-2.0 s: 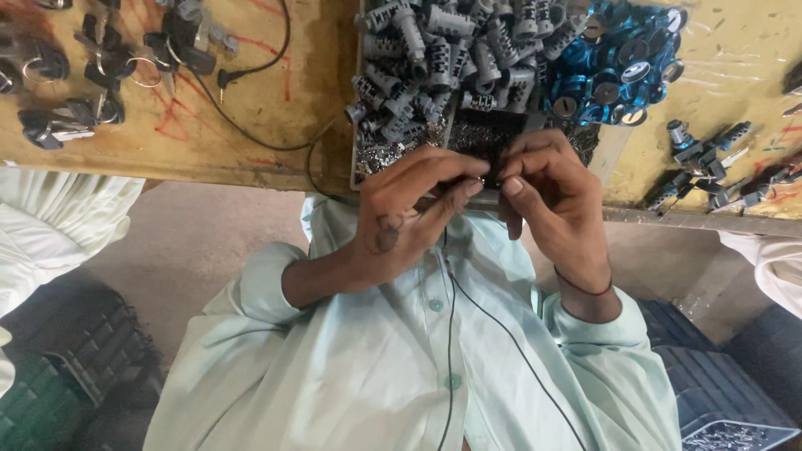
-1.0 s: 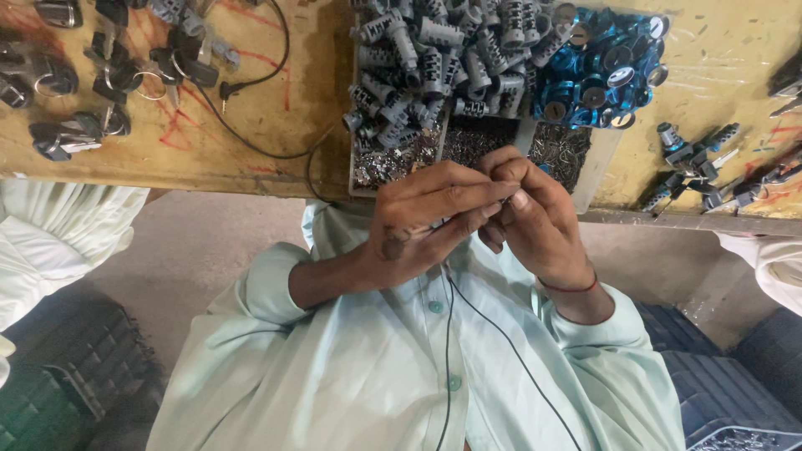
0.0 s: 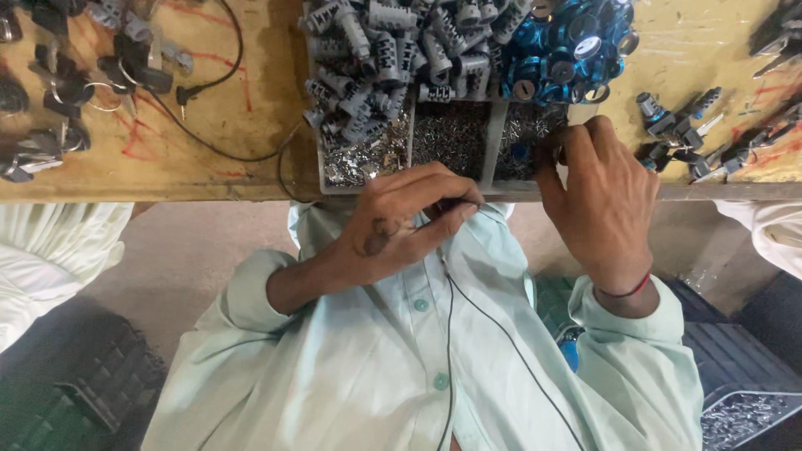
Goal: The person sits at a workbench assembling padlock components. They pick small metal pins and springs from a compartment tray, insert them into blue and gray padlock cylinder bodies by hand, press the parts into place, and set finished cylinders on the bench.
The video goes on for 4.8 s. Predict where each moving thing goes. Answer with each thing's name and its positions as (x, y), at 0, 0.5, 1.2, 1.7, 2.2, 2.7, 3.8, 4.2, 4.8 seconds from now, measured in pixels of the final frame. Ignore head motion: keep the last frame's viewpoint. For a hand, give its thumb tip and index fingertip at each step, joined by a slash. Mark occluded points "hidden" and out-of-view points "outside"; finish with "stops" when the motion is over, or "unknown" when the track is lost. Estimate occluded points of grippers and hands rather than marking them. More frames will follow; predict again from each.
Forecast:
gray lock cylinder body: hidden hidden hidden hidden hidden hidden (473, 176) (472, 208) (491, 212)
blue cylinder cap: (519, 153) (519, 153) (519, 153) (519, 153) (519, 153) (519, 153) (519, 153) (512, 177) (502, 211)
left hand: (469, 210)/(474, 195) (465, 199)/(480, 192) (466, 199)/(473, 192) (464, 195)/(472, 184) (464, 206)/(471, 192) (454, 221)/(456, 215) (455, 187)/(456, 173) (460, 222)/(471, 202) (474, 219)/(469, 225)
right hand: (547, 161)/(559, 156) (489, 202)/(499, 197) (493, 197)/(497, 192) (496, 188)/(493, 186) (478, 193)/(503, 183) (496, 96)/(500, 67) (489, 189)/(482, 164) (534, 165)/(541, 149) (522, 212)/(512, 198)

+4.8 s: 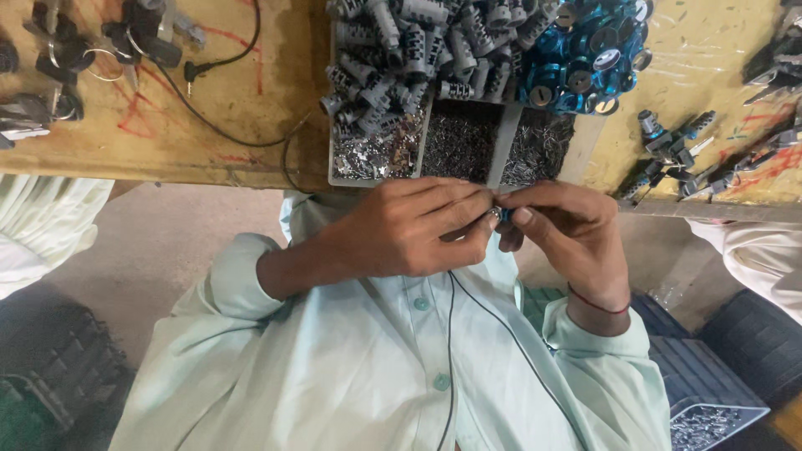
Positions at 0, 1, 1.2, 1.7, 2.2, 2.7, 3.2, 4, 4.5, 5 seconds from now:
bunch of black keys with blue-capped lock cylinders: (669, 153) (669, 153) (669, 153) (706, 157) (649, 199) (595, 218) (648, 171) (656, 152) stops
gray lock cylinder body: (493, 217) (457, 209) (467, 211) (481, 224) (490, 227) hidden hidden hidden hidden hidden
blue cylinder cap: (504, 215) (474, 213) (486, 215) (500, 229) (508, 232) hidden hidden hidden hidden hidden
left hand: (477, 221)/(473, 227) (466, 228)/(478, 196) (473, 229)/(488, 198) (486, 241)/(501, 217) (493, 245)/(511, 216) (466, 245)/(484, 225) (385, 182)/(383, 161) (422, 200)/(424, 186) (468, 212)/(476, 189) (466, 214)/(471, 195)
right hand: (520, 219)/(511, 204) (696, 181)/(695, 160) (666, 198)/(687, 170) (709, 191)/(712, 177) (698, 265)/(722, 260) (518, 247)/(497, 204) (608, 149)/(617, 129) (483, 189)/(484, 181) (495, 203)/(480, 202) (484, 203)/(493, 171)

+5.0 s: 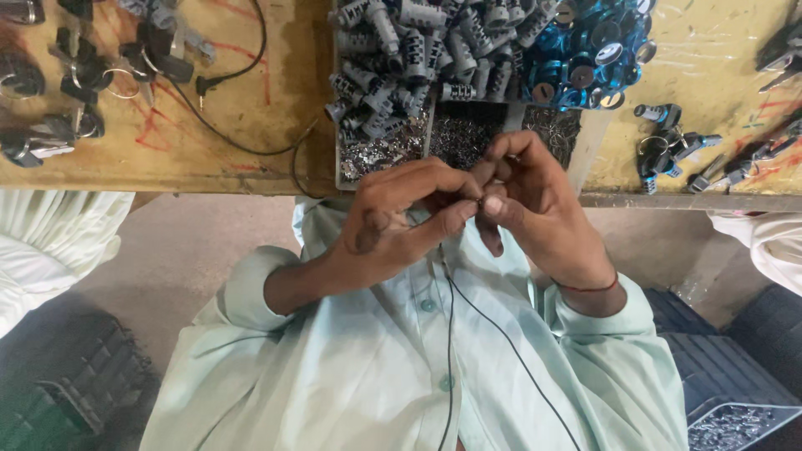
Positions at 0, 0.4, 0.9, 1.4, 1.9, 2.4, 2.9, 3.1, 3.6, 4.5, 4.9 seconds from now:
gray lock cylinder body: hidden hidden hidden hidden hidden hidden (508, 205) (501, 210) (492, 207) (494, 210) (493, 214)
left hand: (473, 214)/(478, 196) (472, 209)/(478, 194) (482, 204)/(489, 194) (475, 212)/(480, 199) (470, 219)/(477, 206) (467, 230)/(472, 227) (485, 218)/(483, 213) (481, 213)/(474, 207) (473, 208)/(466, 203) (485, 225)/(494, 213) (478, 226)/(473, 223)
right hand: (490, 202)/(499, 171) (544, 172)/(555, 164) (490, 210)/(507, 199) (494, 217)/(508, 206) (489, 211)/(495, 207) (540, 22)/outside (516, 196)/(512, 179) (514, 194)/(510, 184) (507, 203)/(507, 194) (567, 136)/(577, 123) (509, 220)/(524, 201)

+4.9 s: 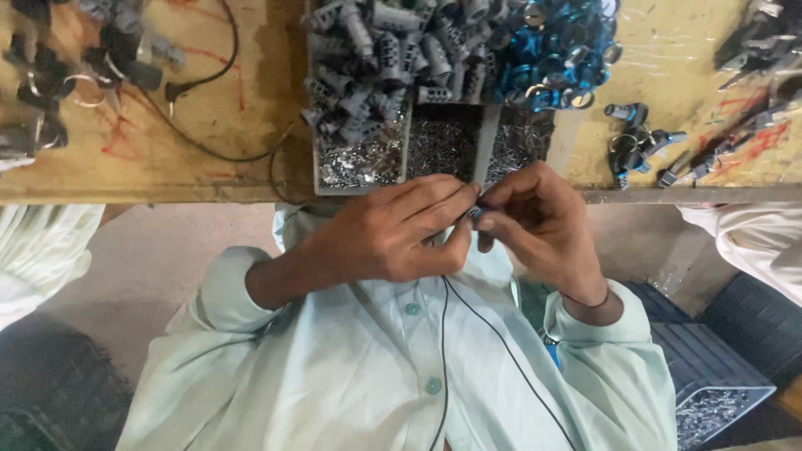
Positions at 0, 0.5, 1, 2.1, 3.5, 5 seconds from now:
bunch of black keys with blue-capped lock cylinders: (637, 143) (637, 143) (621, 149) (572, 237) (626, 126) (626, 126)
gray lock cylinder body: (472, 214) (445, 222) (459, 216) hidden hidden hidden
blue cylinder cap: (480, 212) (457, 225) (473, 221) hidden hidden hidden
left hand: (458, 227)/(453, 224) (450, 229)/(462, 207) (466, 234)/(475, 206) (497, 269)/(513, 200) (371, 183)/(372, 162) (449, 208)/(450, 193)
right hand: (489, 220)/(503, 201) (633, 157)/(665, 138) (642, 179)/(656, 164) (577, 229)/(590, 160) (464, 162)/(466, 152) (485, 175)/(494, 165)

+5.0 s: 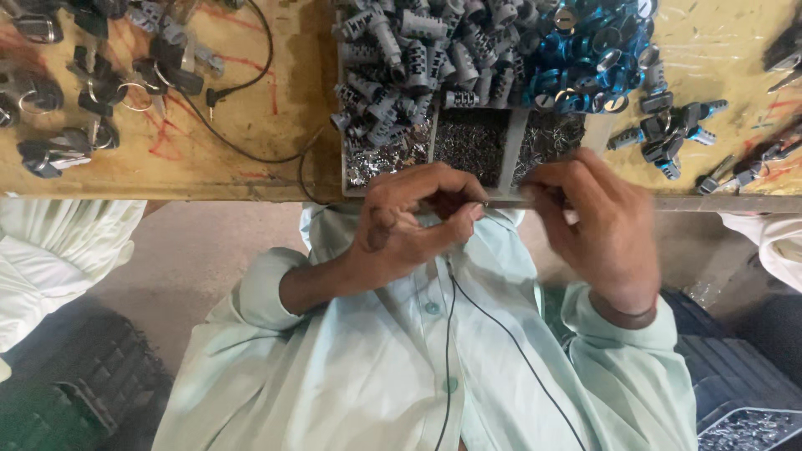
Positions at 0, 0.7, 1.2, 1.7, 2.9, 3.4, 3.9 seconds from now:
gray lock cylinder body: hidden hidden hidden hidden (496, 205) (473, 190) hidden
left hand: (475, 211)/(476, 196) (492, 225)/(501, 216) (489, 223)/(492, 205) (470, 240)/(477, 221) (485, 217)/(475, 211) (473, 209)/(471, 190) (480, 217)/(481, 204)
right hand: (513, 178)/(522, 168) (502, 229)/(513, 222) (503, 222)/(514, 209) (498, 244)/(505, 215) (544, 204)/(512, 180) (504, 122)/(490, 91) (551, 30)/outside

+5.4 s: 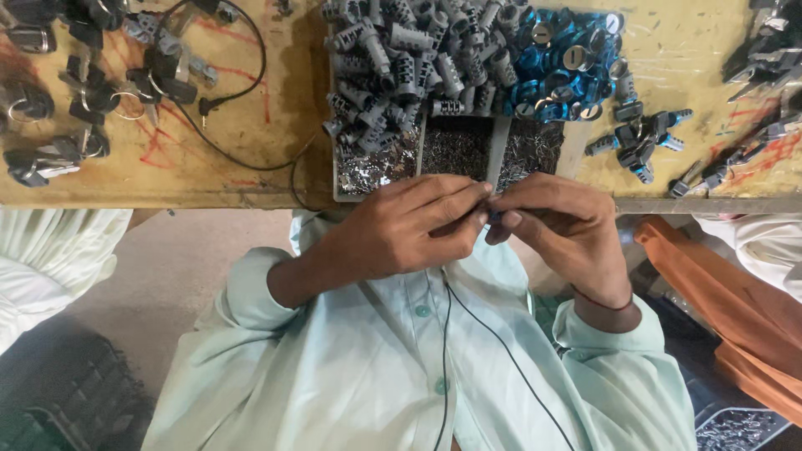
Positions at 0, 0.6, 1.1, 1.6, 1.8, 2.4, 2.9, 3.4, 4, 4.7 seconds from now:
bunch of black keys with blue-capped lock cylinders: (639, 137) (639, 137) (642, 142) (651, 167) (563, 205) (530, 216) hidden hidden hidden hidden
gray lock cylinder body: (482, 208) (475, 203) (467, 228) (497, 203) hidden hidden hidden hidden hidden hidden
blue cylinder cap: (494, 215) (486, 224) (479, 231) (514, 206) (532, 199) hidden hidden hidden hidden hidden
left hand: (464, 225)/(468, 221) (469, 242)/(488, 205) (470, 241)/(488, 212) (502, 224)/(517, 192) (503, 216)/(537, 177) (509, 239)/(523, 187) (404, 199)/(409, 176) (388, 186)/(377, 172) (430, 186)/(443, 168) (457, 200)/(465, 182)
right hand: (507, 218)/(499, 203) (469, 226)/(478, 194) (659, 168)/(676, 158) (655, 167)/(666, 156) (594, 175)/(595, 165) (547, 209)/(533, 164) (616, 58)/(599, 13) (476, 167)/(477, 153) (490, 163)/(484, 166) (482, 188)/(471, 190)

